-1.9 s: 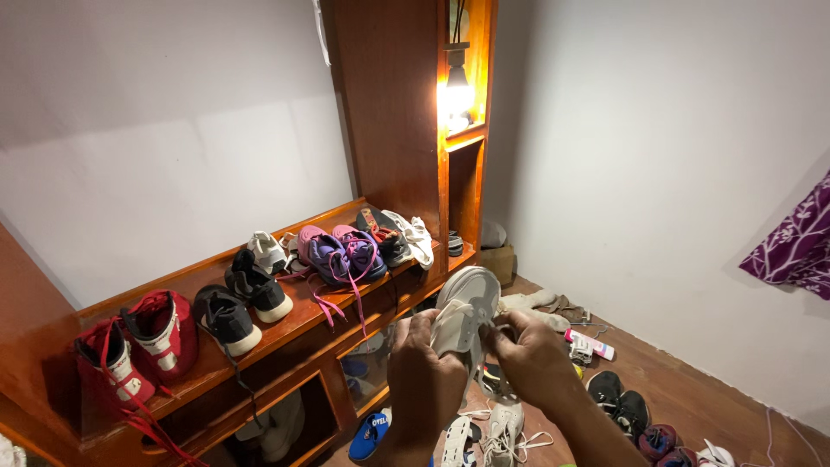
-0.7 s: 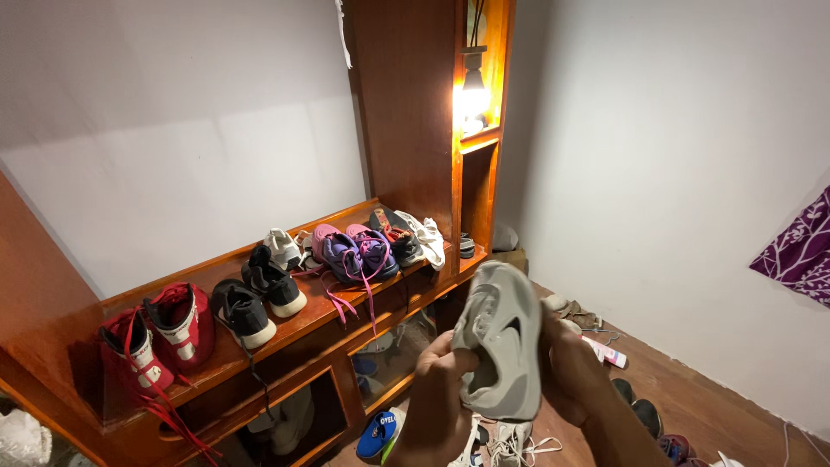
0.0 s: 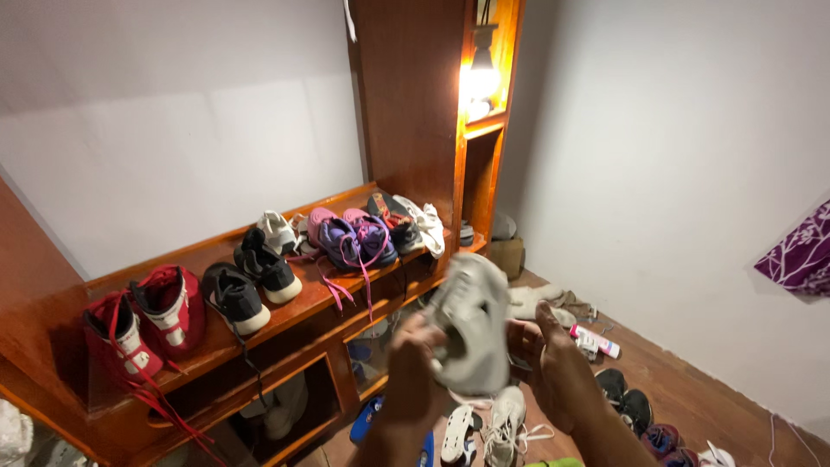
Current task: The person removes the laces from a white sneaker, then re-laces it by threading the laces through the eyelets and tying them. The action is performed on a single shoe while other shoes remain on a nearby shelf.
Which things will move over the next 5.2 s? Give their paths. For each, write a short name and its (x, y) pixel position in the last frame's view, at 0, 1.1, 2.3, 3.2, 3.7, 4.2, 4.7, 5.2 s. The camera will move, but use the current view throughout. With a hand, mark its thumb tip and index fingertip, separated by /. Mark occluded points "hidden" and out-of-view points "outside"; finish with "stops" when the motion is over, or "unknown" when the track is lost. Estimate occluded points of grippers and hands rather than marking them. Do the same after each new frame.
white sneaker: (469, 324) (402, 276) (508, 330) (509, 339) (503, 335) (486, 336) (410, 293) (500, 348)
white insole: hidden hidden hidden hidden hidden (531, 325) (565, 368) (548, 322)
white shoelace: hidden (360, 286) (456, 327) (457, 331) (451, 323) (437, 314) (448, 394) (412, 349)
left hand: (438, 331)/(455, 307) (398, 298)/(378, 278) (500, 345)/(464, 318) (487, 349)/(478, 324) (481, 347)/(469, 321) (457, 325)/(444, 309) (401, 296)/(418, 303) (473, 351)/(490, 347)
right hand: (544, 309)/(499, 328) (413, 317)/(417, 315) (515, 336)/(498, 331) (515, 376)/(498, 344) (505, 346)/(488, 341) (537, 345)/(517, 348) (575, 364)/(560, 331) (511, 363)/(491, 355)

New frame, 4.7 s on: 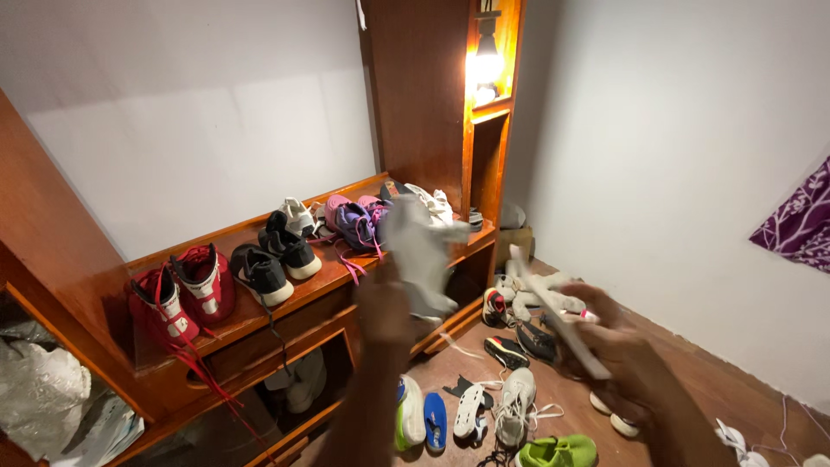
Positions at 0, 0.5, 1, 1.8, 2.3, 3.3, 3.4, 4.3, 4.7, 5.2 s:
white sneaker: (419, 257) (500, 303) (463, 255) (497, 306) (413, 281) (419, 275) (407, 269) (369, 258) (376, 270) (373, 328)
white insole: (560, 322) (546, 286) (531, 309) (565, 307) (593, 304) (458, 266) (443, 261) (404, 248) (418, 259) (420, 297)
white shoelace: (454, 345) (420, 302) (382, 253) (428, 296) (363, 305) hidden hidden hidden (376, 355) (374, 344)
left hand: (410, 258)/(427, 268) (475, 304)/(491, 304) (461, 282)/(444, 261) (471, 312)/(462, 295) (443, 319)/(428, 302) (395, 293)/(412, 290) (376, 280)/(401, 281) (345, 265)/(367, 277) (362, 277)/(385, 284) (370, 362)/(380, 339)
right hand: (569, 317)/(555, 290) (512, 324)/(495, 319) (534, 318)/(533, 319) (527, 325)/(518, 326) (584, 304)/(569, 299) (450, 291)/(445, 280) (432, 281)/(429, 269) (389, 272)/(398, 253) (397, 285)/(407, 260) (415, 335)/(412, 320)

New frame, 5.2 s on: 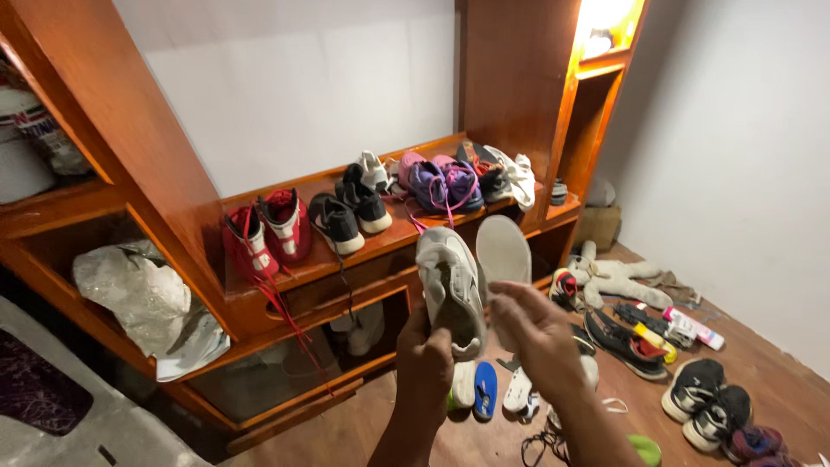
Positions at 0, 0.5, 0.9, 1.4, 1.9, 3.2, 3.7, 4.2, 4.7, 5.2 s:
white sneaker: (451, 289) (485, 279) (499, 291) (504, 281) (496, 285) (511, 275) (512, 276) (505, 284) (502, 283) (493, 306)
white insole: (504, 263) (538, 302) (570, 308) (536, 349) (539, 346) (555, 325) (554, 328) (532, 319) (531, 324) (521, 336)
white shoelace: (452, 305) (449, 294) hidden hidden hidden hidden hidden (469, 294) (466, 286) hidden
left hand: (445, 323)/(457, 301) (489, 315)/(477, 297) (511, 319)/(476, 296) (519, 316)/(488, 292) (506, 315)/(480, 299) (531, 322)/(491, 289) (524, 319)/(488, 291) (510, 313)/(481, 296) (514, 309)/(482, 293) (501, 330)/(475, 315)
right hand: (496, 303)/(493, 286) (518, 344)/(530, 356) (557, 340)/(594, 290) (565, 384)/(549, 347) (563, 370)/(543, 355) (550, 337)/(554, 315) (553, 347)/(552, 327) (539, 346)/(536, 333) (538, 347)/(538, 334) (534, 354)/(530, 356)

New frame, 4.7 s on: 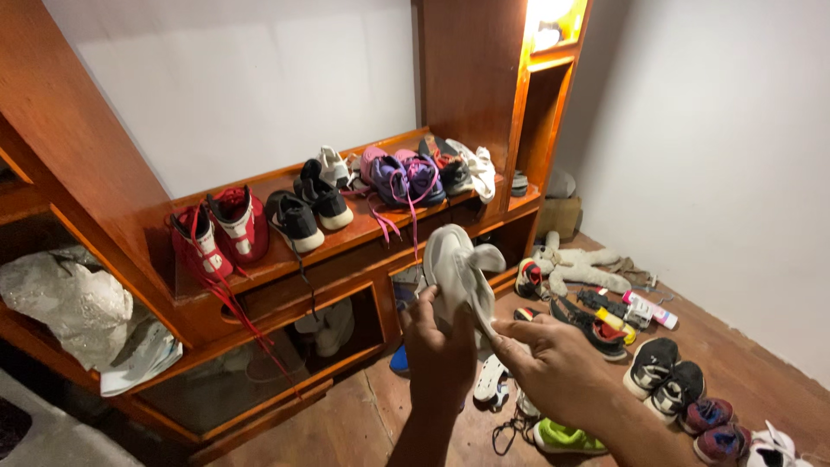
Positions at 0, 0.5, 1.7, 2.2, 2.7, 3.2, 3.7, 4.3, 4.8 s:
white sneaker: (456, 276) (451, 300) (376, 223) (371, 214) (378, 205) (373, 205) (382, 214) (403, 213) (396, 216)
white insole: (485, 317) (478, 330) (405, 254) (393, 237) (398, 227) (394, 223) (398, 234) (419, 223) (422, 228)
white shoelace: (420, 282) hidden (347, 239) (349, 231) (351, 224) (352, 218) (360, 225) (380, 226) hidden
left hand: (468, 303)/(438, 288) (459, 324)/(434, 311) (385, 253)/(365, 237) (372, 238)/(361, 224) (377, 220)/(368, 216) (374, 226)/(367, 215) (383, 237)/(371, 223) (405, 238)/(392, 229) (402, 235)/(391, 226)
right hand: (491, 340)/(493, 327) (489, 347)/(488, 349) (407, 265)/(413, 252) (393, 250)/(402, 236) (396, 238)/(403, 230) (394, 235)/(399, 226) (395, 247)/(401, 239) (409, 231)/(419, 229) (419, 266)/(427, 228)

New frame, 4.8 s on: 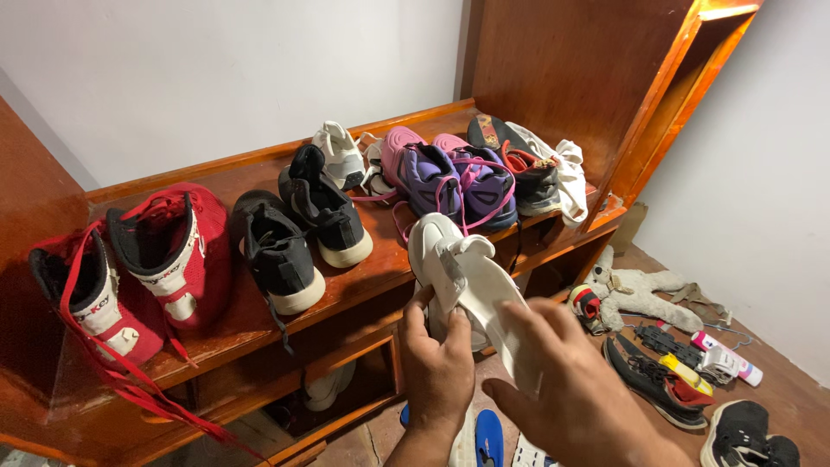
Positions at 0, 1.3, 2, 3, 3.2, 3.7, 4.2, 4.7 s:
white sneaker: (446, 272) (453, 280) (421, 278) (425, 280) (427, 278) (431, 283) (426, 279) (433, 279)
white insole: (498, 309) (480, 316) (467, 299) (504, 322) (505, 331) (512, 329) (504, 334) (504, 337)
left hand: (459, 312)/(435, 286) (450, 316)/(427, 292) (393, 288)/(422, 275) (387, 291)/(410, 284) (391, 289)/(411, 283) (396, 294)/(415, 291) stops
right hand: (493, 383)/(505, 308) (491, 325)/(495, 317) (476, 326)/(467, 286) (522, 320)/(497, 312) (524, 334)/(495, 317) (532, 335)/(515, 329) (519, 339)/(501, 335) (529, 341)/(503, 343)

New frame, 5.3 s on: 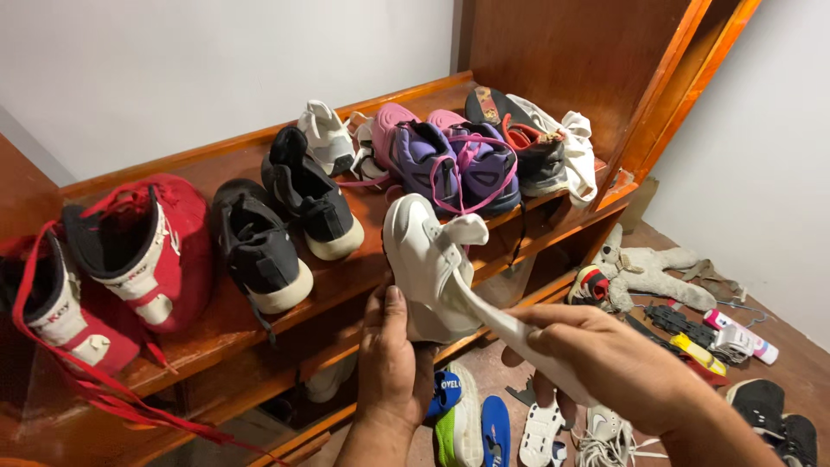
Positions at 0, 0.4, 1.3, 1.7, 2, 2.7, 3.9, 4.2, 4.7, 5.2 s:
white sneaker: (431, 266) (445, 265) (454, 263) (456, 274) (450, 265) (452, 264) (442, 269) (455, 279) (474, 274) (471, 280)
white insole: (510, 331) (494, 305) (496, 300) (505, 316) (494, 294) hidden (479, 291) (485, 308) hidden hidden
left hand: (393, 286)/(411, 271) (405, 286)/(424, 274) (422, 291)/(433, 279) (416, 290)/(434, 282) (410, 291)/(431, 278) (420, 296)/(431, 270) (411, 295)/(427, 274) (421, 300)/(436, 282) (432, 297)/(448, 275) (430, 304)/(455, 285)
right hand: (539, 334)/(510, 330) (516, 327)/(493, 318) (513, 311)/(512, 315) (510, 349)/(522, 348) (504, 318)/(499, 301) (481, 306)/(492, 312) (499, 318)/(490, 303) (502, 331)/(488, 319) (513, 312)/(506, 293) (493, 326)/(480, 317)

